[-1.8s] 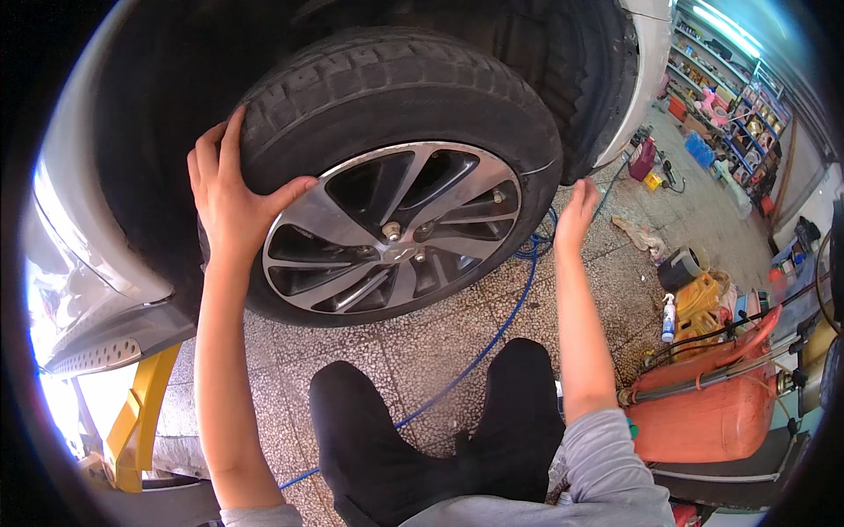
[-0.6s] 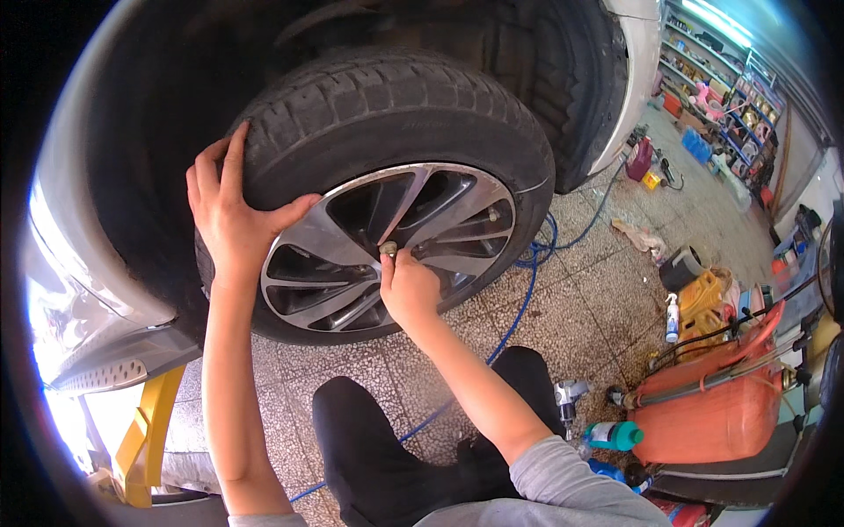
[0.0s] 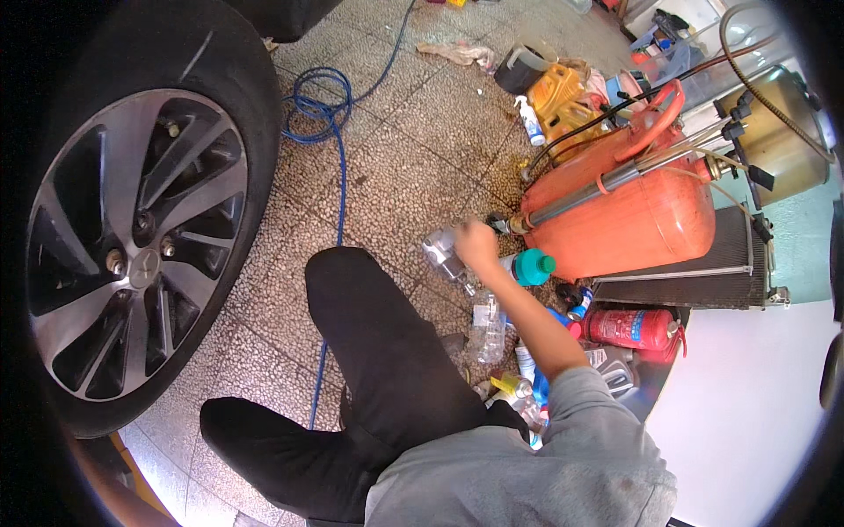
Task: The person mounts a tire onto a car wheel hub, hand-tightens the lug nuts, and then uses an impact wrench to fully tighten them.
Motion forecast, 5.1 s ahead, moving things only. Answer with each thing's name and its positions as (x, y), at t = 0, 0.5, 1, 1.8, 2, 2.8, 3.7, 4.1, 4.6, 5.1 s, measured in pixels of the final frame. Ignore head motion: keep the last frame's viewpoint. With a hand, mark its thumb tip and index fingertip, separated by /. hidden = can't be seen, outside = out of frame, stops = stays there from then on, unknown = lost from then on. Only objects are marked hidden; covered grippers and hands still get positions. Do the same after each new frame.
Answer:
chrome socket: hidden (461, 284) (400, 281) (142, 262) (138, 257) (137, 257) (134, 256) (139, 250) stops
metal lug nut: (116, 263) (116, 263) (116, 263) (116, 263) (119, 258) (121, 255) (120, 253) stops
right hand: (448, 231)/(455, 235) (454, 286)/(461, 285) (455, 280)/(459, 277) (142, 270)/(140, 256) (137, 267)/(143, 255) (133, 245)/(143, 290) (129, 247)/(140, 283) (128, 260)/(148, 276) (125, 255)/(143, 275) (128, 251)/(155, 265)

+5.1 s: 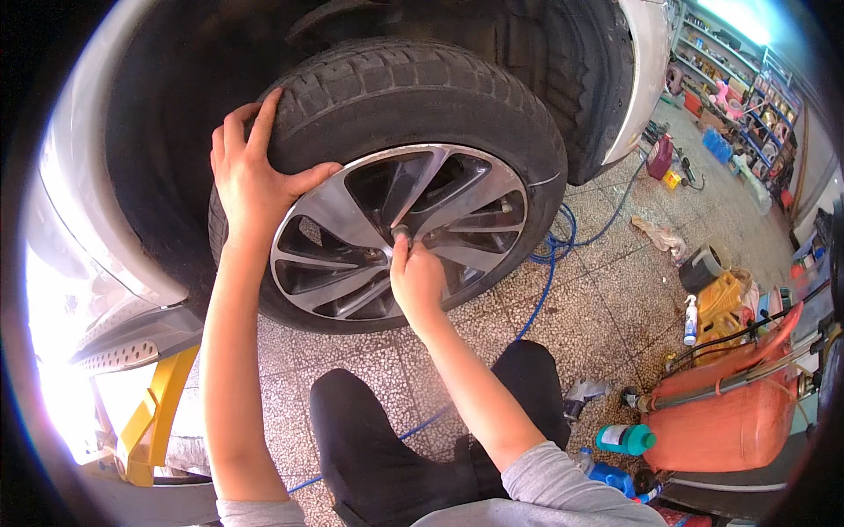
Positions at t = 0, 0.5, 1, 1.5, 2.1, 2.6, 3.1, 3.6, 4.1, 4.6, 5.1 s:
chrome socket: (404, 240) (401, 237) (402, 237) (402, 238) (405, 242) (405, 237) (403, 241) (405, 239) (416, 290) (430, 267) (428, 266)
left hand: (327, 162)/(281, 89) (329, 161)/(281, 91) (325, 160)/(280, 88) (328, 159)/(282, 89) (324, 158)/(280, 90) (316, 161)/(277, 93) (299, 156)/(262, 95) (304, 156)/(265, 95) (323, 156)/(273, 92) stops
right hand: (400, 236)/(405, 260) (405, 232)/(403, 259) (399, 234)/(398, 254) (399, 237)/(409, 253) (409, 231)/(390, 258) (392, 235)/(390, 257) (397, 234)/(385, 256) (389, 234)/(390, 256) (406, 289)/(414, 303) (419, 264)/(416, 283) (419, 259)/(417, 278)

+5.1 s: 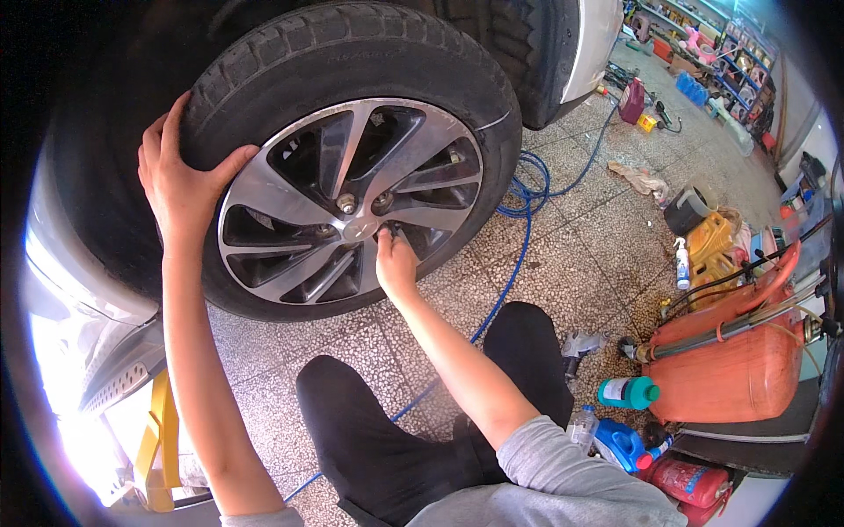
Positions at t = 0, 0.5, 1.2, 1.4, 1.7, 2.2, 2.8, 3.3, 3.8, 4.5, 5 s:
chrome socket: (386, 235) (386, 234) (393, 218) stops
left hand: (246, 143)/(190, 92) (238, 153)/(180, 107) (200, 247)/(154, 236) (203, 243)/(157, 231) (208, 236)/(159, 226) (210, 241)/(161, 233) (248, 95)/(203, 36) (283, 118)/(250, 40) (274, 127)/(235, 52) (287, 119)/(239, 51) (284, 123)/(234, 56)
right hand: (380, 229)/(382, 249) (391, 225)/(382, 249) (392, 217)/(381, 243) (402, 221)/(388, 239) (403, 215)/(389, 238) (395, 212)/(387, 236) (487, 221)/(478, 234) (487, 234)/(477, 227) (486, 222)/(480, 229) (391, 222)/(403, 233) (396, 212)/(400, 234)

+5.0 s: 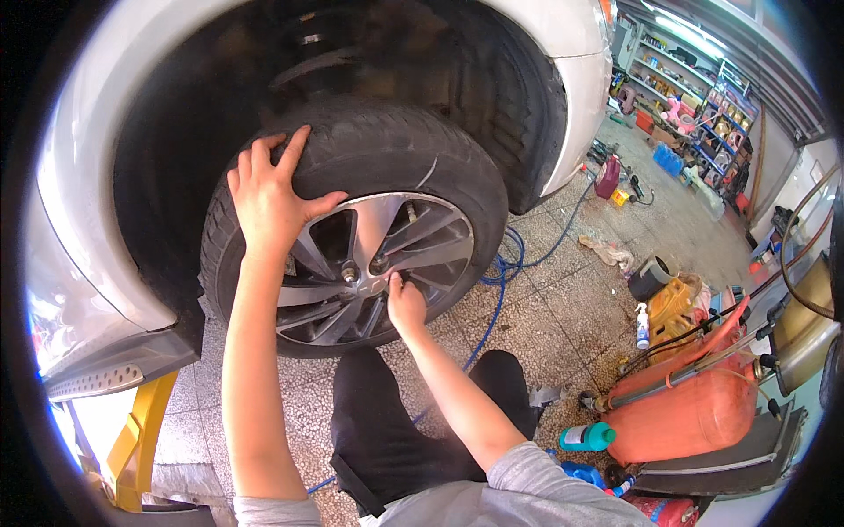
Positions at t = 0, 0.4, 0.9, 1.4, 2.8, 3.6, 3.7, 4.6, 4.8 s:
left hand: (334, 196)/(304, 128) (331, 194)/(302, 128) (327, 196)/(299, 131) (330, 195)/(299, 129) (325, 197)/(289, 133) (311, 198)/(282, 133) (311, 199)/(282, 134) (319, 195)/(283, 134) (320, 195)/(283, 136)

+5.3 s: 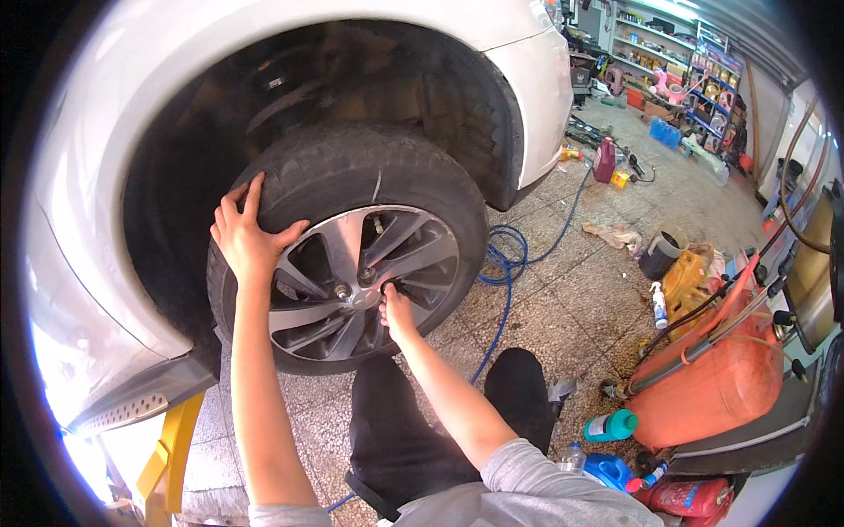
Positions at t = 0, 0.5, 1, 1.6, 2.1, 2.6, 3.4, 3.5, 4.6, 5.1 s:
chrome socket: (389, 290) (410, 325) (487, 329) (453, 374) (415, 367) (429, 373) (417, 386) (414, 387) (496, 331) (500, 320)
blue air hose: (509, 287) (509, 287) (509, 287) (509, 287) (509, 287) (470, 324) (476, 338) (478, 337) (470, 344) (438, 340)
left hand: (300, 220)/(259, 172) (287, 219)/(256, 172) (401, 327)/(410, 309) (447, 405)/(442, 403) (430, 382)/(426, 376) (448, 381)/(443, 371) (468, 370)/(470, 348) (472, 362)/(478, 344) (391, 403)/(384, 398) (411, 325)/(421, 341)
right hand: (388, 281)/(383, 301) (409, 323)/(414, 342) (486, 333)/(482, 343) (450, 375)/(448, 387) (414, 369)/(418, 390) (427, 374)/(428, 392) (417, 394)/(416, 396) (417, 396)/(414, 397) (502, 304)/(493, 315) (408, 396)/(404, 387)

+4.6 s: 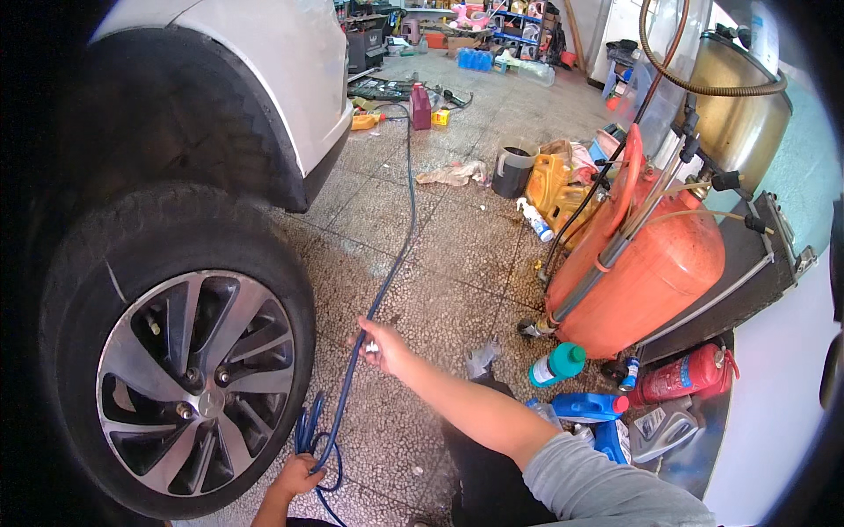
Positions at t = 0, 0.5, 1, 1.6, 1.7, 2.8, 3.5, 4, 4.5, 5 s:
chrome socket: (372, 347) (370, 331) (369, 317) (430, 274) (411, 275) (371, 391) (376, 489) hidden hidden hidden
blue air hose: (343, 395) (296, 425) (248, 346) (383, 369) (368, 372) (368, 387) (329, 432) (370, 480) (357, 479) (350, 502)
left hand: (326, 474)/(317, 472) (279, 396)/(304, 401) (239, 346)/(244, 366) (310, 450)/(299, 447) (306, 467)/(298, 464) (343, 488)/(337, 494) outside (365, 484)/(357, 482) (359, 509)/(355, 505) (450, 513)/(465, 493)
right hand: (360, 315)/(360, 331) (329, 472)/(319, 464) (358, 291)/(352, 305) (431, 246)/(417, 252) (410, 248)/(400, 253) (356, 377)/(359, 386) (358, 493)/(367, 494) (380, 373)/(381, 379) (366, 380)/(368, 381) (451, 460)/(442, 457)

